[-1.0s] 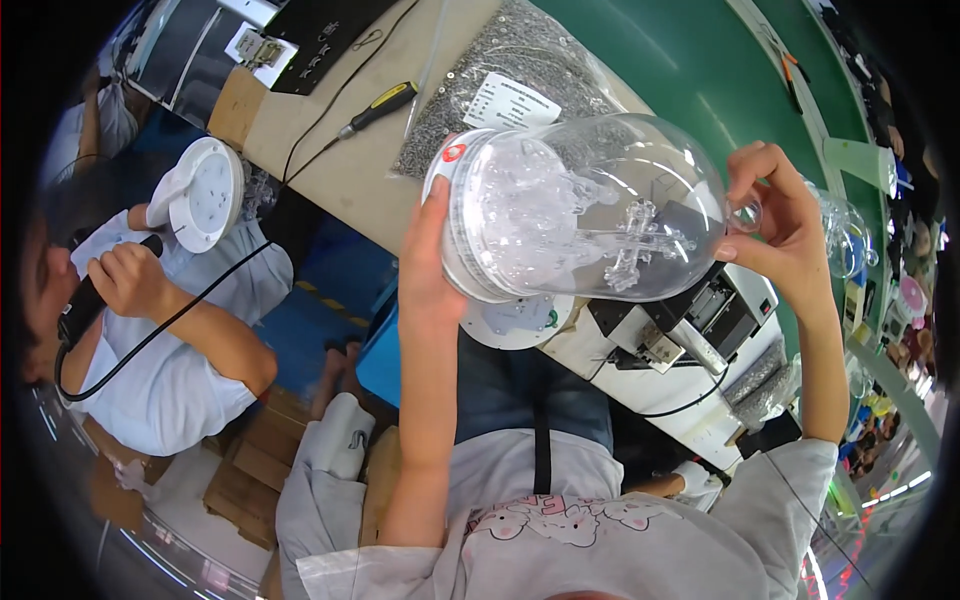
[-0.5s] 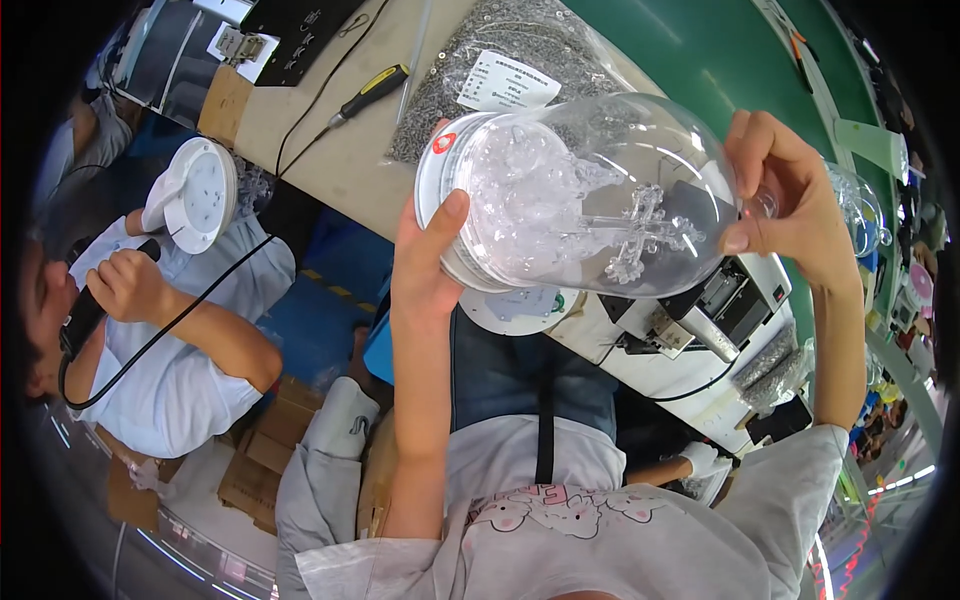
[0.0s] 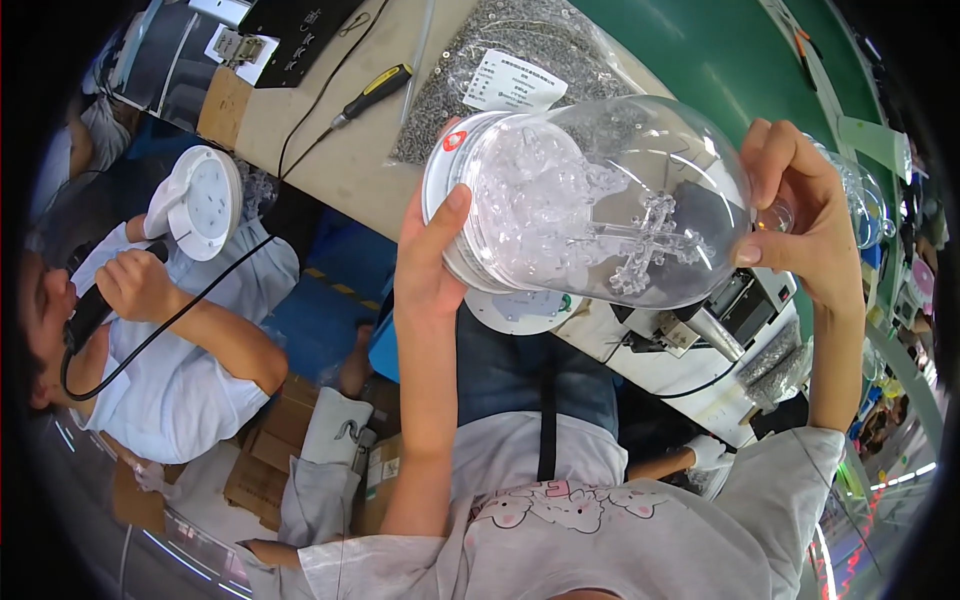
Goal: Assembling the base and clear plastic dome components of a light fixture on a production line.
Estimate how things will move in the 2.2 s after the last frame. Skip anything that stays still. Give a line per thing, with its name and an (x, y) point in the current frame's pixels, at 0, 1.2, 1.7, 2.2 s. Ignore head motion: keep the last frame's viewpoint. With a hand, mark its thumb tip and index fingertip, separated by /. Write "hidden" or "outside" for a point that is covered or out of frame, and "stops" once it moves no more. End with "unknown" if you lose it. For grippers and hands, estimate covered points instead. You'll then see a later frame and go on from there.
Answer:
clear dome lamp with white base and crystal cross: (582, 202) (573, 211) (519, 292) (493, 319)
left hand: (467, 184)/(467, 131) (457, 167)/(461, 134) (409, 220)/(443, 202) (371, 265)/(434, 268)
right hand: (730, 259)/(764, 197) (646, 330)/(688, 300) (541, 449)/(538, 441) (505, 445)/(561, 352)

